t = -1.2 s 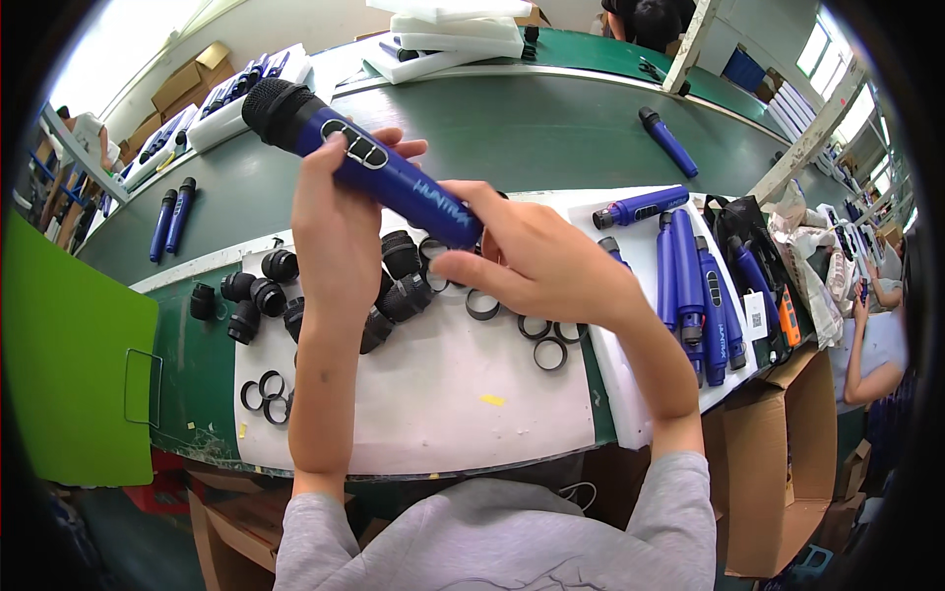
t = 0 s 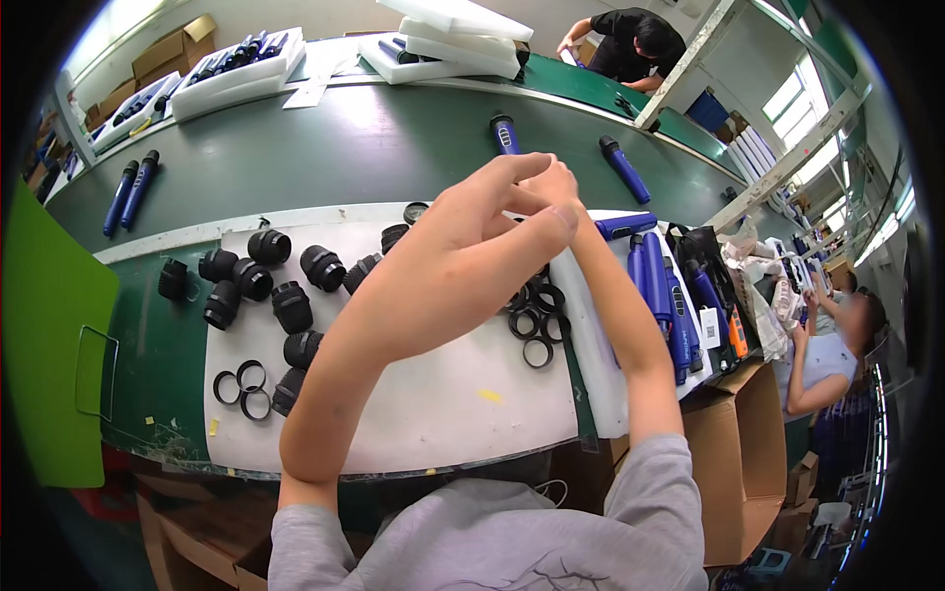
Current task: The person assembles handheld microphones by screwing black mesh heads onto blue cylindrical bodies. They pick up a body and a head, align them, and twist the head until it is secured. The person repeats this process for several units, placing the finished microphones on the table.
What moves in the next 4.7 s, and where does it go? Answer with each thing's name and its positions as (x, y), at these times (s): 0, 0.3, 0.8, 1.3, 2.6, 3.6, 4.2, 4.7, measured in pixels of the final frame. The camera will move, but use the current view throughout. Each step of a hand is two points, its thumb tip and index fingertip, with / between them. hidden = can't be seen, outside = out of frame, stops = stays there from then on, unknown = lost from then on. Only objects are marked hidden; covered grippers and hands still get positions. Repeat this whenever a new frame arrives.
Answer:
blue microphone body: (613, 311) (611, 316) (576, 203) (401, 134) outside outside outside outside
black mesh microphone head: (396, 239) (396, 239) (396, 239) (396, 239) (396, 239) (402, 242) (394, 250) (327, 249)
left hand: (563, 208)/(546, 171) (562, 212)/(544, 182) (585, 245)/(540, 185) (483, 134)/(449, 122) unknown
right hand: (518, 175)/(537, 169) (581, 263)/(606, 250) (568, 172)/(581, 141) (487, 213)/(486, 195) (414, 301)/(420, 270) (403, 249)/(427, 226) (406, 259)/(419, 231) (186, 280)/(157, 267)

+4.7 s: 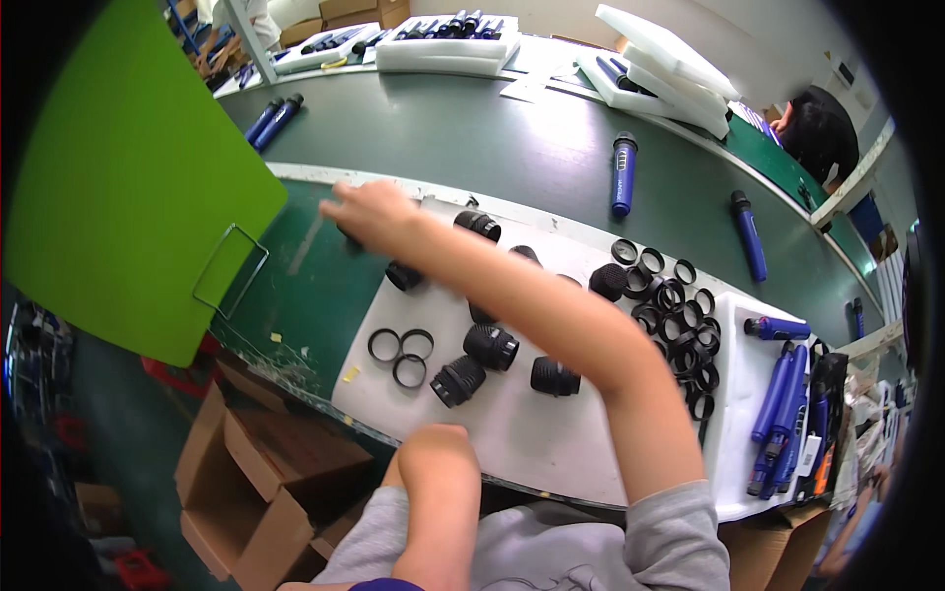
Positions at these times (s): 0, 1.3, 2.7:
black mesh microphone head: (477, 228) (479, 227) (559, 244)
black mesh microphone head: (422, 221) (422, 221) (467, 197)
right hand: (372, 222)/(342, 198) (475, 239)/(497, 216) (463, 214)/(478, 179)

